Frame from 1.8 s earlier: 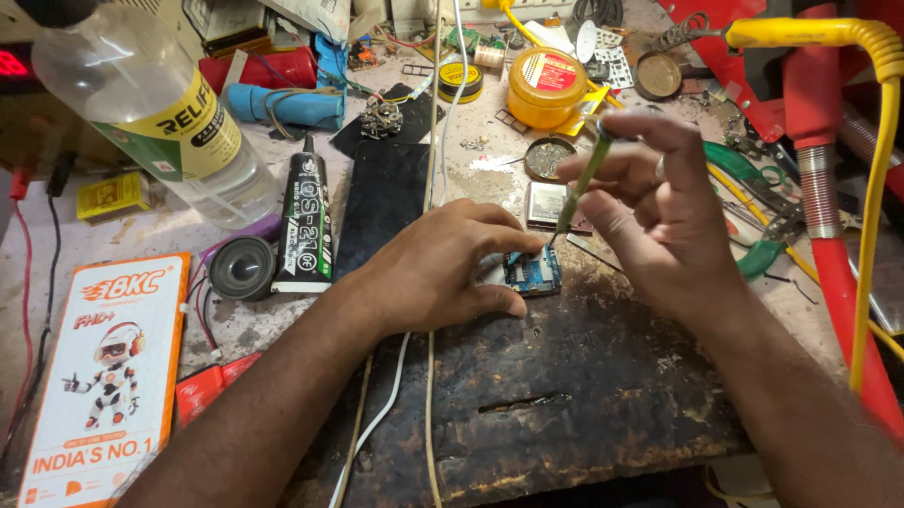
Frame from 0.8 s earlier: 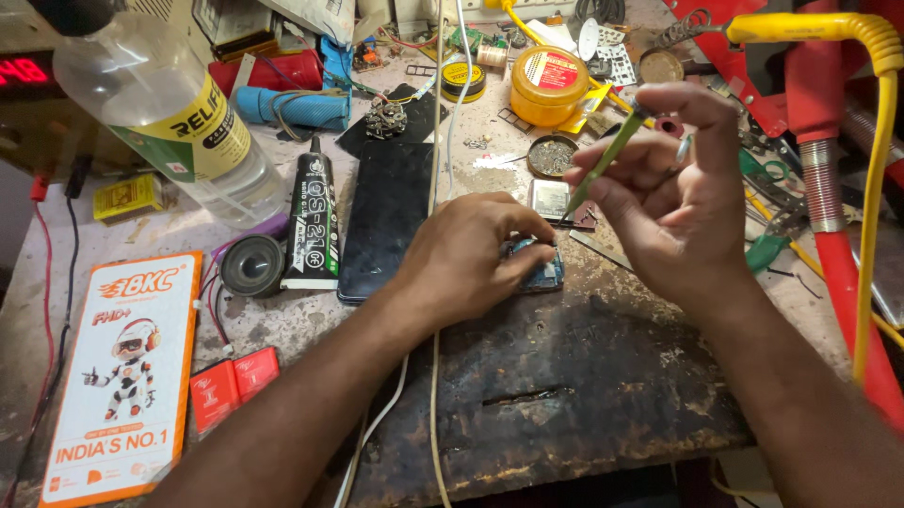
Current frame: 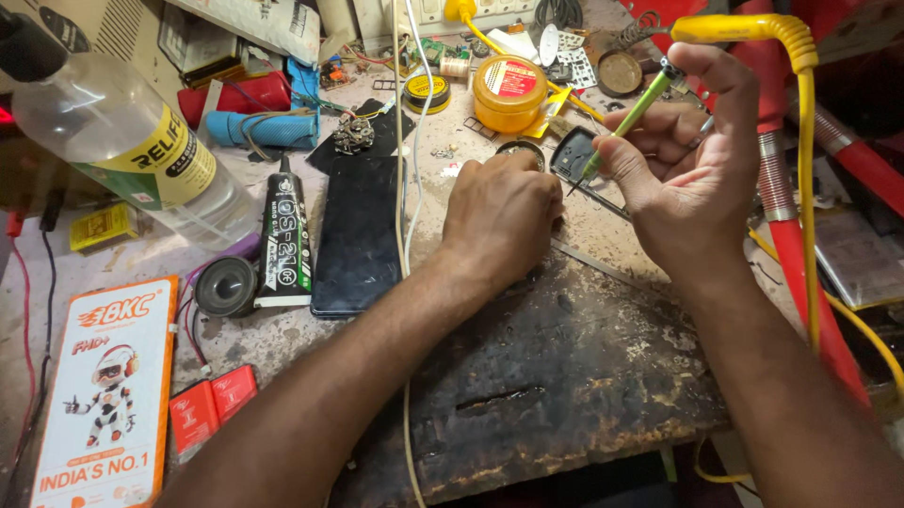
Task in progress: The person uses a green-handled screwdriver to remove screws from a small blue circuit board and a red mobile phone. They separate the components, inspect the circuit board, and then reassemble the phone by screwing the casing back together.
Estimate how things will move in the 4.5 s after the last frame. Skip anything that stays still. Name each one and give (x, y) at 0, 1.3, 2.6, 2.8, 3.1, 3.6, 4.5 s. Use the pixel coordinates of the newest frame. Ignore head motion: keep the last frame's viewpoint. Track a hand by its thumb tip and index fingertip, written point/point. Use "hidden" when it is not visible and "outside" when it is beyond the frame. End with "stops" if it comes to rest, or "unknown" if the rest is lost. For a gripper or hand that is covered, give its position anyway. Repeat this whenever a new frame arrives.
green-handled screwdriver: (613, 137) (562, 203) (560, 214) (550, 212) (562, 210) (551, 220) (550, 208)
left hand: (557, 207)/(548, 211) (514, 312)/(499, 246) (511, 311)/(504, 247) (514, 312)/(504, 246) (513, 310)/(503, 245) (512, 305)/(501, 248) (528, 287)/(521, 259)
right hand: (602, 142)/(677, 70) (556, 222)/(601, 149) (537, 241)/(579, 174) (543, 241)/(574, 178) (555, 226)/(575, 179) (557, 243)/(582, 185) (552, 211)/(575, 155)

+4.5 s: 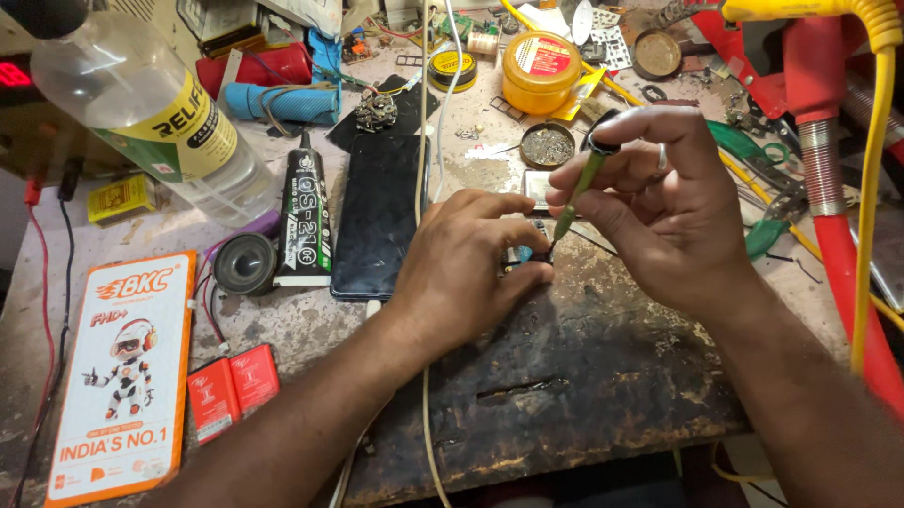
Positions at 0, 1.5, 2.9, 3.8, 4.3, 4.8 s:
green-handled screwdriver: (576, 195) (653, 152) hidden hidden hidden hidden
small blue circuit board: (525, 251) (515, 253) (536, 238) (534, 236) (499, 239) (488, 238)
red mobile phone: (508, 257) (491, 267) (496, 249) (496, 251) (511, 249) (510, 250)
left hand: (547, 275)/(541, 247) (532, 168)/(547, 151) (517, 281)/(509, 207) (522, 284)/(518, 195) (502, 269)/(508, 189) (496, 276)/(499, 209)
right hand: (577, 198)/(607, 140) (620, 139)/(643, 78) (561, 270)/(545, 209) (555, 270)/(542, 203) (543, 232)/(525, 176) (528, 235)/(526, 215)

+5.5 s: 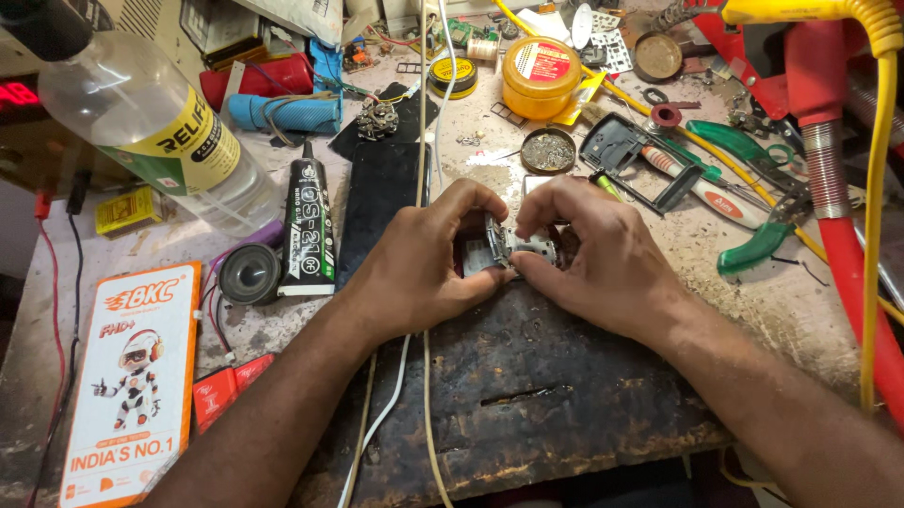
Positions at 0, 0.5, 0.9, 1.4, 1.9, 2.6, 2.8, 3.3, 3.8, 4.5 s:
small blue circuit board: (496, 240) (496, 241) (496, 242) (497, 242) (496, 241) (497, 237) (496, 237) (488, 224) (501, 223) (509, 224)
red mobile phone: (516, 253) (486, 255) (484, 256) (482, 258) (482, 258) (480, 257) (482, 256) (504, 260) (526, 268) (526, 268)
left hand: (502, 280)/(495, 209) (505, 275)/(494, 209) (500, 280)/(490, 211) (513, 270)/(498, 205) (507, 273)/(493, 208) (510, 268)/(495, 203) (505, 269)/(491, 206) (494, 260)/(491, 194) (502, 264)/(500, 184) (514, 265)/(498, 190)
right hand: (524, 256)/(529, 226) (522, 264)/(535, 248) (523, 267)/(538, 257) (523, 263)/(537, 255) (523, 261)/(539, 256) (521, 262)/(537, 257) (524, 260)/(540, 265) (529, 258)/(531, 241) (518, 267)/(526, 188) (537, 261)/(533, 183)

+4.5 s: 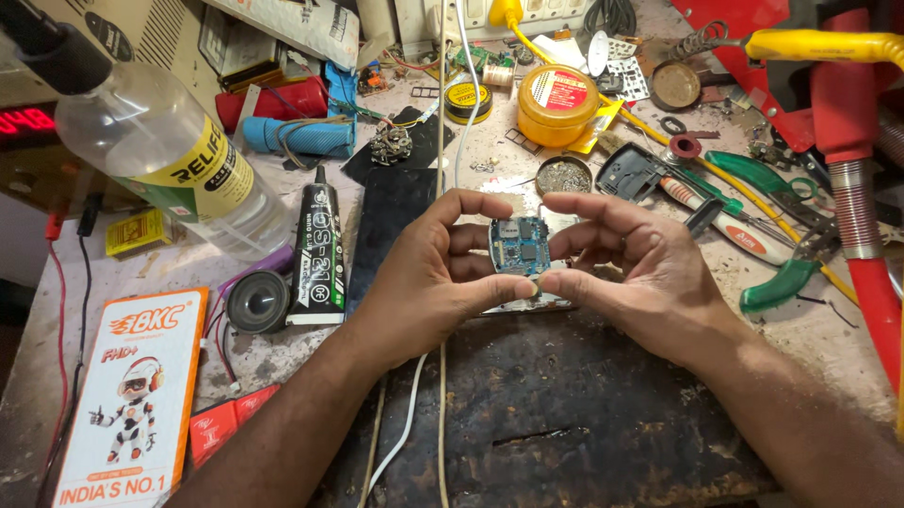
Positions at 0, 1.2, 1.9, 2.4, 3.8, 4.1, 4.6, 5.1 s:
small blue circuit board: (520, 247) (530, 254) (533, 256) (535, 265) (534, 266) (542, 279) (551, 273) (533, 240)
left hand: (525, 291)/(510, 214) (518, 279)/(510, 225) (522, 301)/(517, 226) (534, 314)/(511, 239) (551, 316)/(519, 241) (556, 319)/(530, 249) (558, 319)/(533, 244) (525, 283)/(511, 209)
right hand: (549, 286)/(545, 206) (565, 258)/(552, 225) (575, 248)/(556, 225) (570, 252)/(550, 235) (562, 278)/(554, 264) (560, 276)/(559, 258) (585, 282)/(581, 275) (640, 219)/(622, 254)

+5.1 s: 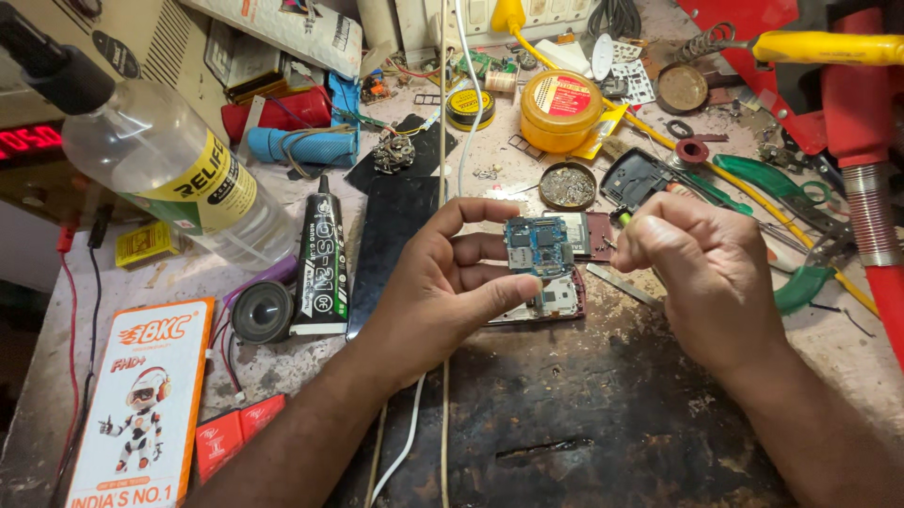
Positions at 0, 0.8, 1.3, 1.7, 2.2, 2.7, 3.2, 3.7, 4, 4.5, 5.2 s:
small blue circuit board: (538, 246) (539, 248) (544, 263) (539, 272) (544, 268) (543, 271) (544, 269) (549, 258) (549, 244) (548, 247) (579, 226)
left hand: (530, 289)/(515, 215) (529, 290)/(518, 216) (524, 265)/(517, 237) (510, 247)/(517, 252) (545, 273)/(520, 210) (555, 342)/(539, 206) (555, 339)/(530, 193) (549, 307)/(523, 181) (526, 266)/(527, 189) (506, 238)/(504, 184) (553, 353)/(550, 263)
right hand: (647, 223)/(630, 260) (556, 310)/(563, 208) (552, 314)/(557, 224) (550, 322)/(551, 231) (557, 318)/(555, 221) (553, 305)/(581, 213) (553, 305)/(574, 254) (590, 267)/(593, 217) (604, 241)/(581, 216) (604, 239)/(576, 225) (605, 232)/(603, 209)

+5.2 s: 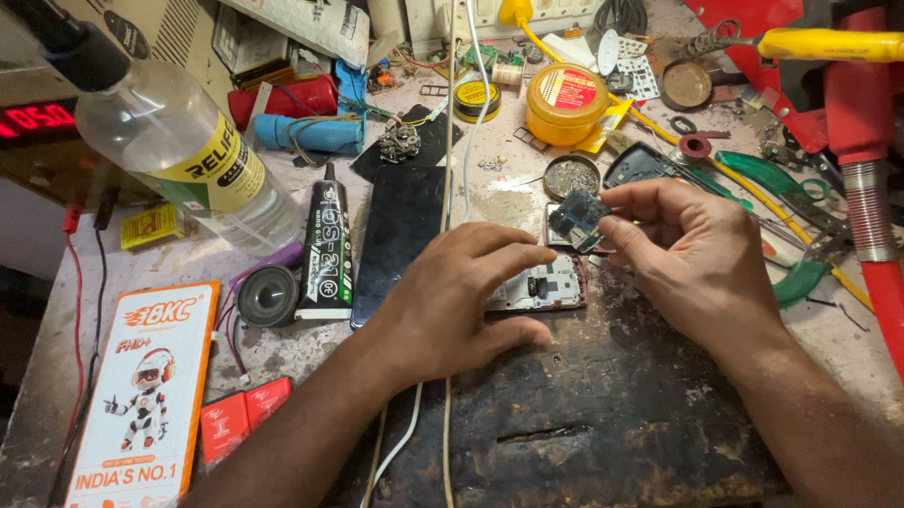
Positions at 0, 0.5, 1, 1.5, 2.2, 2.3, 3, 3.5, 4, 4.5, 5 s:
red mobile phone: (531, 286) (527, 285) (529, 281) (531, 278) (531, 278) (536, 273) (537, 270) (545, 250) (550, 250) (546, 257) (549, 241)
left hand: (552, 345)/(552, 256) (531, 334)/(524, 248) (538, 311)/(526, 229) (547, 318)/(526, 210) (536, 314)/(550, 259) (537, 314)/(546, 265) (535, 309)/(523, 280) (546, 297)/(526, 264) (549, 309)/(541, 262) (547, 312)/(519, 279) (509, 230)/(494, 209)
right hand: (606, 227)/(604, 205) (579, 264)/(569, 256) (554, 309)/(552, 274) (578, 277)/(566, 262) (601, 274)/(566, 267) (601, 258)/(575, 249) (604, 236)/(595, 223) (598, 248)/(574, 202) (603, 254)/(585, 200) (614, 244)/(577, 208) (598, 243)/(574, 201)

